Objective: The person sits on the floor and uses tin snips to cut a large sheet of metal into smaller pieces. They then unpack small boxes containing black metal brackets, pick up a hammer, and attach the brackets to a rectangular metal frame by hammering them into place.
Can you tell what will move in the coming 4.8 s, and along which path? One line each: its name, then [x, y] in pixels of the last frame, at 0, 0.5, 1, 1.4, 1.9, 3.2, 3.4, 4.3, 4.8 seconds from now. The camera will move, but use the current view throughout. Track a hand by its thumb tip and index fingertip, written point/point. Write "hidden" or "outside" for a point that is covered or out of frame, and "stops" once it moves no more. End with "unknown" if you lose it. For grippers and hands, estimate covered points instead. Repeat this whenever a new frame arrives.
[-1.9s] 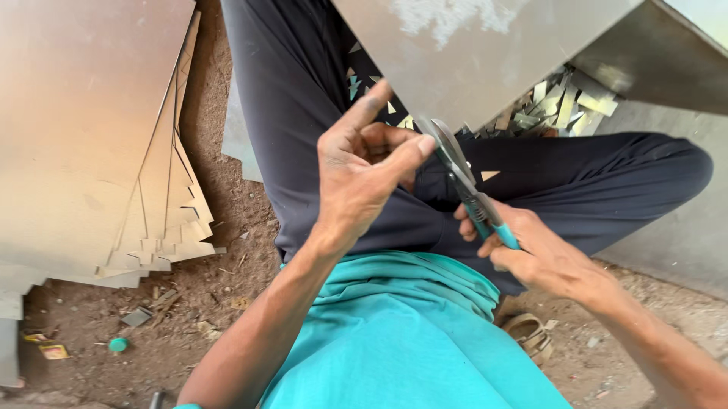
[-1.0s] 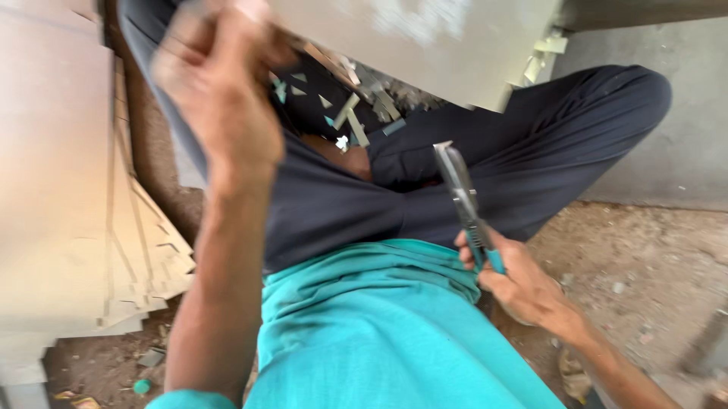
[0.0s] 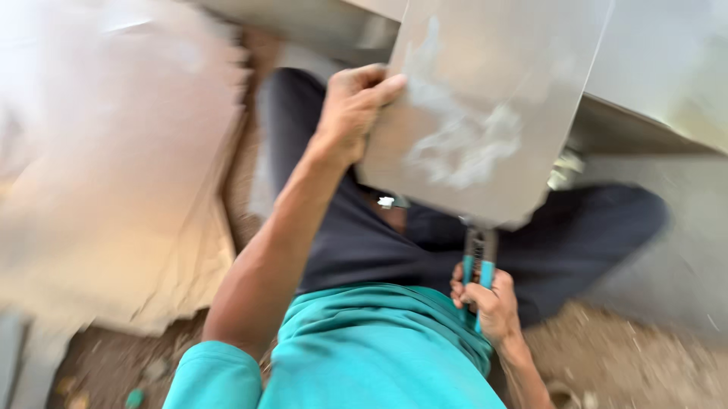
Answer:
tin snips with teal handles: [479, 250] [371, 231] [484, 259] [445, 223] [445, 212] [503, 249] [516, 236] [468, 220] [468, 208]
metal sheet with a white stain: [489, 102] [126, 151] [176, 158] stops
plain shiny metal sheet: [671, 62] [671, 62] [522, 28] [510, 90] [494, 111] [406, 147] [404, 150] [448, 127] [474, 124]
left hand: [399, 80]/[404, 85] [69, 128]/[54, 107] [344, 14]/outside [399, 148]/[395, 118] [398, 146]/[397, 123] [503, 194]/[499, 188] [505, 196]/[503, 193] [402, 159]/[383, 128] [396, 165]/[381, 134]
right hand: [467, 293]/[457, 281] [388, 285]/[379, 282] [451, 300]/[441, 284] [444, 286]/[427, 261] [445, 262]/[437, 253] [478, 284]/[468, 272] [489, 277]/[479, 262] [488, 271]/[466, 246] [488, 255]/[480, 248]

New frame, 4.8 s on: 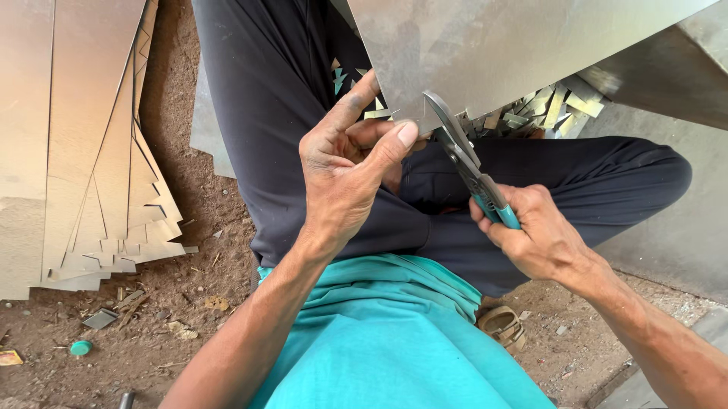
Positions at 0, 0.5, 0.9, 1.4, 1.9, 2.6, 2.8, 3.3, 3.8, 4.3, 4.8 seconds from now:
tin snips with teal handles: [473, 168] [478, 188] [477, 197] [498, 237] [532, 254] [532, 249] [525, 246] [477, 232] [470, 222] [481, 233] [474, 176]
plain shiny metal sheet: [500, 48] [509, 67] [505, 64] [462, 37] [603, 99] [591, 98] [580, 99] [630, 147] [665, 134] outside outside
left hand: [407, 130]/[384, 68] [463, 137]/[439, 82] [460, 135]/[454, 81] [435, 103]/[453, 93] [606, 193]/[596, 201] [601, 194]/[593, 186] [593, 195]/[587, 186] [497, 147]/[497, 127] [547, 107]/[512, 98] [626, 142]/[618, 140] [418, 59]/[419, 38]
right hand: [491, 230]/[480, 218] [471, 261]/[455, 223] [475, 266]/[462, 247] [479, 290]/[466, 277] [501, 304]/[492, 269] [503, 298]/[496, 278] [494, 292]/[484, 279] [478, 302]/[461, 271] [475, 277]/[471, 273] [464, 287]/[458, 286] [505, 250]/[479, 222]

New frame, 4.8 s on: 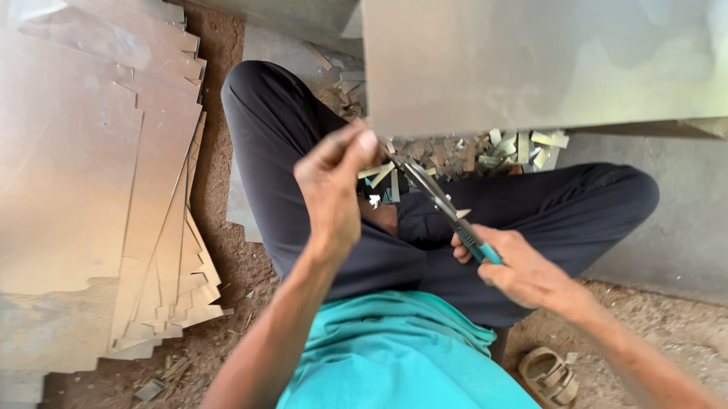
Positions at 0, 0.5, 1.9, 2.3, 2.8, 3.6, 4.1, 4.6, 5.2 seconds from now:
tin snips with teal handles: [446, 210] [469, 183] [480, 230] [505, 253] [495, 245] [451, 234] [456, 228] [486, 256] [499, 249]
plain shiny metal sheet: [540, 62] [477, 55] [521, 129] [513, 118] [455, 99] [452, 113] [452, 115] [442, 111] [510, 75]
left hand: [367, 131]/[366, 118] [370, 148]/[347, 147] [428, 149]/[428, 156] [484, 119]/[468, 157] [541, 170]/[535, 167] [425, 183]/[409, 138] [421, 183]/[404, 137] [426, 170]/[420, 161] [572, 188]/[563, 184]
right hand: [485, 268]/[460, 249] [501, 212]/[501, 208] [502, 276]/[494, 273] [525, 307]/[509, 287] [503, 292]/[490, 274] [478, 291]/[445, 252] [477, 273]/[462, 261] [492, 302]/[484, 300] [499, 296]/[492, 262]

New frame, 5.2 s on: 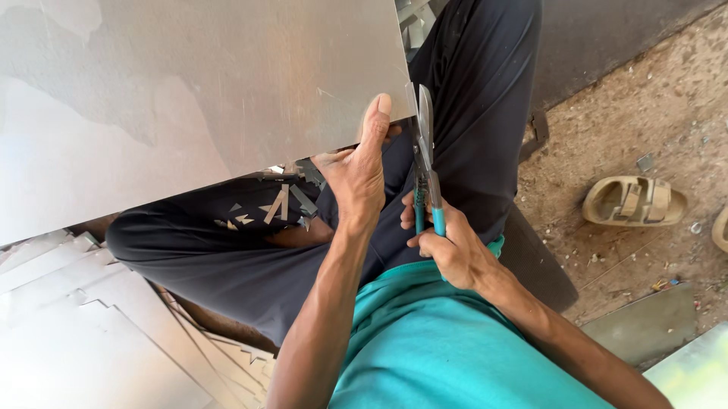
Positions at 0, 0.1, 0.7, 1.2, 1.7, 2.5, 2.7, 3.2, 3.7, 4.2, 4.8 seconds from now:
tin snips with teal handles: [427, 170] [419, 173] [427, 172] [448, 163] [361, 193] [429, 179] [448, 175] [499, 165] [499, 165] [463, 113] [452, 112]
plain shiny metal sheet: [193, 97] [189, 94] [147, 103] [201, 137] outside outside stops
small flat dark metal piece: [536, 134] [536, 134] [536, 134] [536, 134] [536, 134] [536, 134] [536, 134] [519, 137] [544, 139] [437, 22] outside
left hand: [383, 105]/[382, 100] [380, 106]/[379, 100] [341, 132]/[333, 126] [249, 150]/[271, 152] outside/[113, 408] [331, 249]/[339, 219] [350, 225]/[355, 196] [396, 196]/[392, 161] [363, 185]/[348, 147] [456, 57]/[460, 53] outside
right hand: [424, 241]/[404, 208] [421, 243]/[400, 209] [460, 209]/[465, 206] [442, 234]/[429, 224] [389, 269]/[376, 263] [524, 156]/[529, 154] [492, 147]/[499, 137] [533, 165]/[540, 151] [538, 160]/[540, 154] [455, 152]/[485, 122] [456, 146]/[464, 120]

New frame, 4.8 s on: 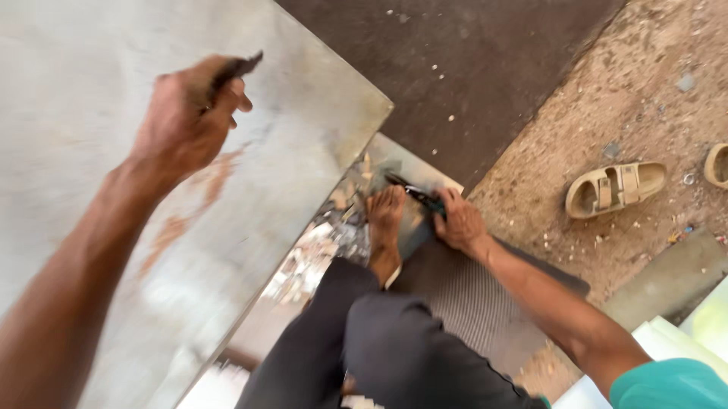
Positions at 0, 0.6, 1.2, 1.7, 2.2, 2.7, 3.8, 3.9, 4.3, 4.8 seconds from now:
tin snips with teal handles: [423, 198] outside hidden hidden hidden hidden hidden hidden outside outside
small flat dark metal piece: [233, 70] [358, 354] outside hidden hidden hidden hidden hidden outside outside
left hand: [242, 89]/[249, 81] [382, 371]/[373, 327] outside unknown
right hand: [437, 219]/[435, 197] outside unknown

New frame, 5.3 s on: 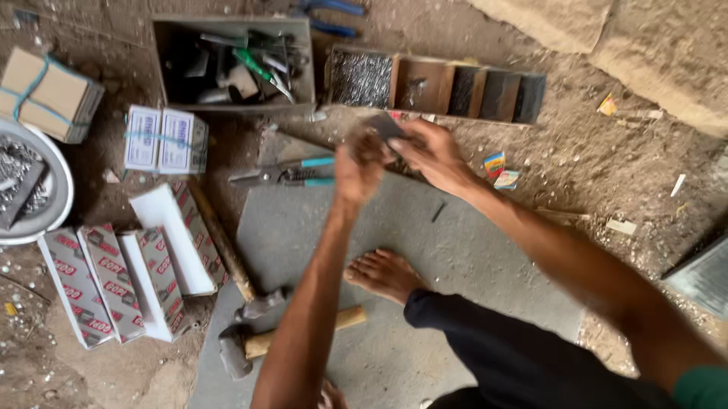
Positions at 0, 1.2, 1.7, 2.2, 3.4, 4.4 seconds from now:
slim steel punch: hidden hidden [201, 129] [182, 166] outside outside
small dark metal block: hidden hidden hidden [242, 46] hidden outside
hammer with a thick light wooden handle: [279, 337] [279, 337] [279, 337] [279, 337] [248, 351] outside
left hand: [371, 115]/[381, 108] [256, 144]/[260, 138] [244, 144]/[246, 132] [233, 164]/[249, 166] outside outside
right hand: [399, 142]/[395, 128] [272, 78]/[274, 68] [286, 62]/[265, 43] [262, 71]/[235, 33] [284, 353]/[263, 336] outside

